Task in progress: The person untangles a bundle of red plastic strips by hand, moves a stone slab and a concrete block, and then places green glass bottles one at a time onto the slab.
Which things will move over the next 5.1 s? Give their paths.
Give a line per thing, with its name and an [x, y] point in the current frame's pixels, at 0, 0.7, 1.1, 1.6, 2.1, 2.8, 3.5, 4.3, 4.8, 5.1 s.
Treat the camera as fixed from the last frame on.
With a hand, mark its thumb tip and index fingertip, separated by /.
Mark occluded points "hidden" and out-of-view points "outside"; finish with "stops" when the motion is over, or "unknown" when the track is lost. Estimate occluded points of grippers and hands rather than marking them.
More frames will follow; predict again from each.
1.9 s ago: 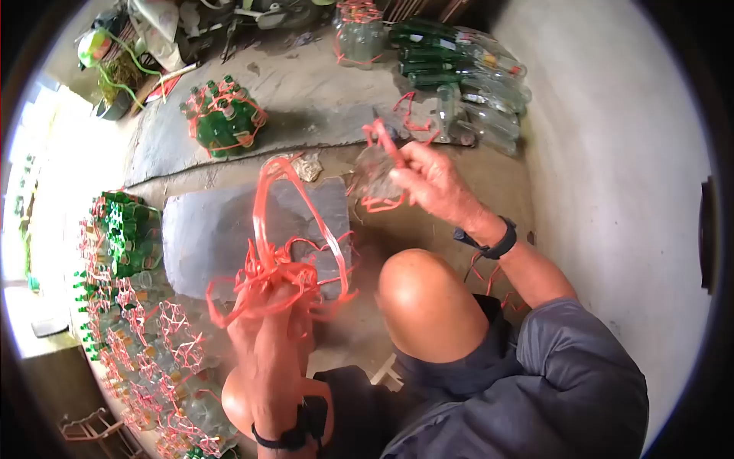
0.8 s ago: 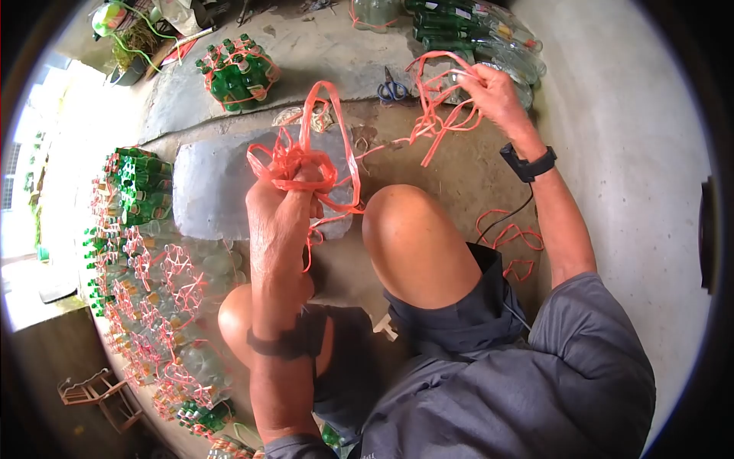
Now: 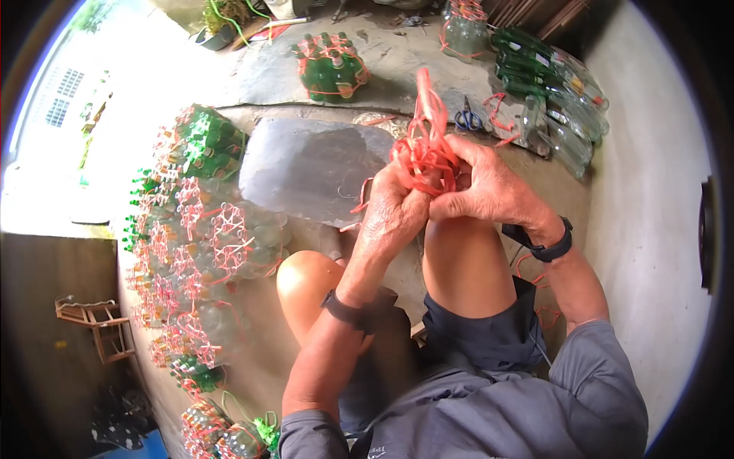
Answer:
large bundle of red plastic strips: [424, 155] [439, 170] [467, 161] [571, 132] [596, 146] [584, 136] [463, 207] [427, 223] [421, 206] [395, 194]
left hand: [435, 166]/[445, 167] [447, 193]/[447, 177] [429, 205]/[437, 193] [393, 247]/[401, 233] [308, 304]/[314, 291] [303, 342]/[305, 333] [291, 343]/[284, 335] [268, 298]/[266, 283] [271, 269]/[273, 254] [270, 262]/[275, 249]
right hand: [431, 214]/[427, 157] [438, 207]/[427, 191] [499, 152]/[482, 136] [621, 142]/[612, 115] [651, 149]/[647, 122] [616, 119]/[612, 123] [485, 218]/[478, 193] [452, 223]/[455, 209] [431, 225]/[430, 201] [392, 213]/[399, 193]

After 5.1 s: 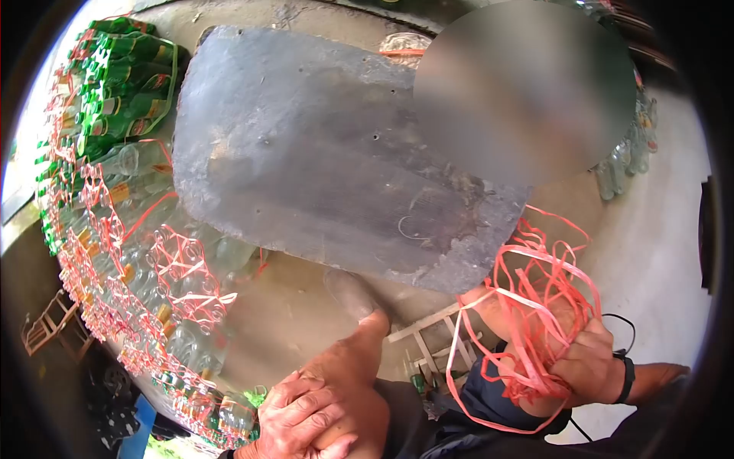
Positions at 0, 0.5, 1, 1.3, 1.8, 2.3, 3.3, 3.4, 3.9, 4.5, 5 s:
large bundle of red plastic strips: [533, 327] [541, 354] [546, 385] [539, 412] [596, 386] [634, 364] outside outside [520, 438] [529, 398] [527, 384]
single red plastic strip: [401, 53] [401, 53] [401, 53] [401, 53] [401, 53] [401, 53] [401, 53] [401, 53] [401, 53] [375, 57] [364, 58]
left hand: [350, 437]/[343, 409] [363, 451]/[359, 435] outside/[372, 457] outside outside outside unknown
right hand: [537, 390]/[554, 369] [558, 395]/[559, 388] [546, 420]/[553, 418] [543, 437]/[553, 435] [610, 411]/[613, 406] [645, 398]/[643, 395] unknown

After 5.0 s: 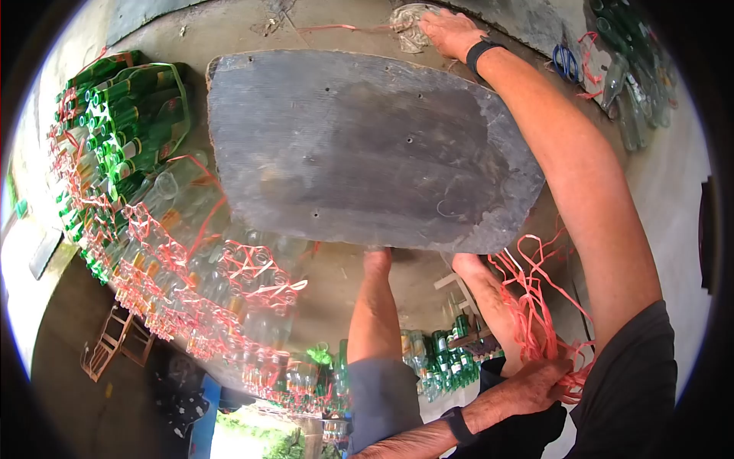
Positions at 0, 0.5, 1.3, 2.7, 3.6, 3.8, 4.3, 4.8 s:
large bundle of red plastic strips: [545, 339] [547, 354] [530, 354] [511, 351] [512, 429] [502, 436] [497, 455] [495, 450]
single red plastic strip: [373, 29] [543, 83] [558, 218] stops
wooden stool with purple woven seat: [464, 319] [464, 319] [464, 319] [464, 319] [464, 319] [464, 319] [464, 319] [489, 315]
left hand: [558, 389]/[565, 373] [544, 385]/[554, 372] [531, 379]/[535, 371] [515, 365]/[517, 374] [494, 436]/[492, 432] [466, 440]/[470, 427] outside outside/[497, 455]
right hand: [440, 34]/[424, 26] [578, 136]/[577, 129] [568, 227]/[557, 220] [513, 348]/[498, 355] [526, 426]/[560, 387] [543, 439]/[552, 399] [512, 442]/[498, 449] [481, 365]/[484, 364]

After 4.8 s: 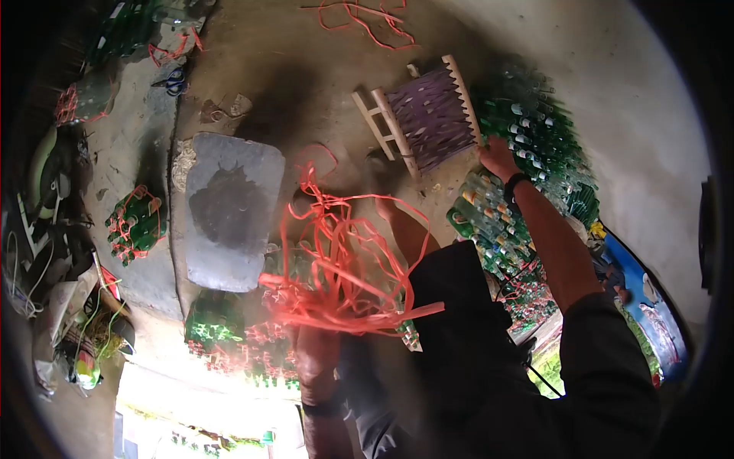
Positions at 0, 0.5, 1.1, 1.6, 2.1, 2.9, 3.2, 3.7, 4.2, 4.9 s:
large bundle of red plastic strips: [338, 281] [325, 291] [315, 255] [318, 247] [310, 247] [328, 241] [326, 240] [359, 255] [410, 207] [548, 51]
wooden stool with purple woven seat: [427, 117] [422, 120] [451, 150] [453, 194] [446, 221] [442, 238] [461, 230] stops
left hand: [327, 314]/[312, 291] [318, 309]/[309, 294] [345, 274]/[313, 253] [323, 247]/[334, 238] [322, 250]/[331, 228] [354, 241]/[360, 223] [368, 240]/[369, 228] [369, 279]/[353, 251] [406, 277]/[401, 252] [356, 302]/[353, 285]
right hand: [476, 148]/[488, 140] [463, 134]/[468, 131] [481, 177]/[483, 175] [479, 222]/[485, 221] [465, 249]/[469, 250] [459, 261]/[462, 259] [464, 222]/[466, 215] [420, 283]/[392, 250] [487, 224]/[476, 215] [588, 57]/[579, 39]

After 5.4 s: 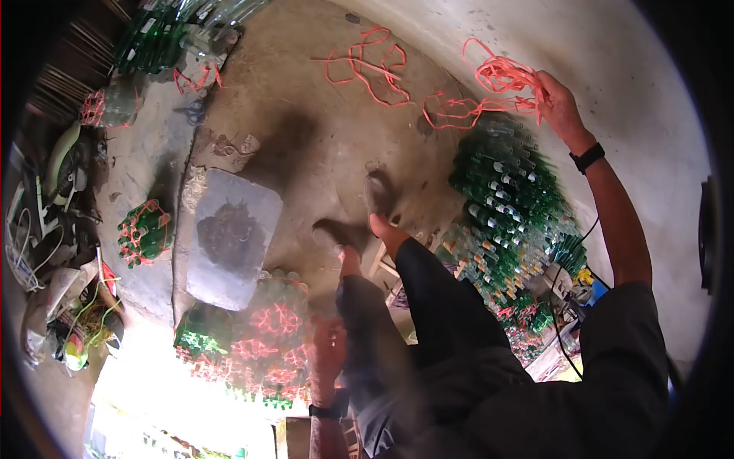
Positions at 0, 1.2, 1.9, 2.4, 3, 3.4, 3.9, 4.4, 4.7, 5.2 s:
large bundle of red plastic strips: [505, 83] [421, 101] stops
flat gray stone slab: [232, 238] [232, 238] [232, 238] [230, 249] [215, 254] [205, 263] [171, 244] [252, 95] [293, 68] [346, 42]
left hand: [341, 331]/[339, 320] [340, 326]/[335, 320] [274, 299]/[283, 287] [275, 276]/[283, 268] [252, 271]/[257, 269] [249, 291]/[252, 285] [275, 257]/[283, 235] [296, 277]/[304, 266] [309, 276]/[314, 266] [322, 272]/[328, 263]
right hand: [539, 91]/[534, 79] [374, 248]/[377, 244] [273, 212]/[273, 197] [250, 199]/[262, 190] [225, 238]/[233, 230] [211, 275]/[218, 265] [227, 185]/[237, 169] [319, 43]/[327, 41] [361, 32]/[365, 28] [420, 11]/[424, 3]

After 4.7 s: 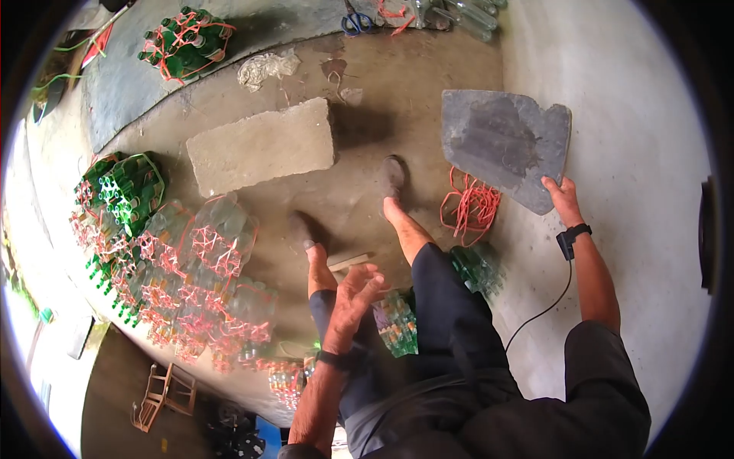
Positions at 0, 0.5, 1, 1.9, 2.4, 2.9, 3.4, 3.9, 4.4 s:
flat gray stone slab: [506, 143] [511, 148] [512, 148] [514, 152] [514, 153] [513, 149] [405, 164] stops
left hand: [380, 279]/[378, 271] [386, 282]/[383, 275] [387, 280]/[383, 273] [394, 277]/[391, 269] [398, 277]/[394, 271] [400, 276]/[396, 272] [378, 257]/[378, 253] [294, 199]/[297, 196] [290, 184]/[290, 184]
right hand: [545, 178]/[543, 175] [556, 187]/[560, 184] [563, 185]/[565, 181] [564, 191]/[567, 191] [564, 188]/[569, 191] [566, 186]/[570, 189] [374, 135]/[376, 115] [270, 128]/[281, 100] [273, 133]/[287, 120]

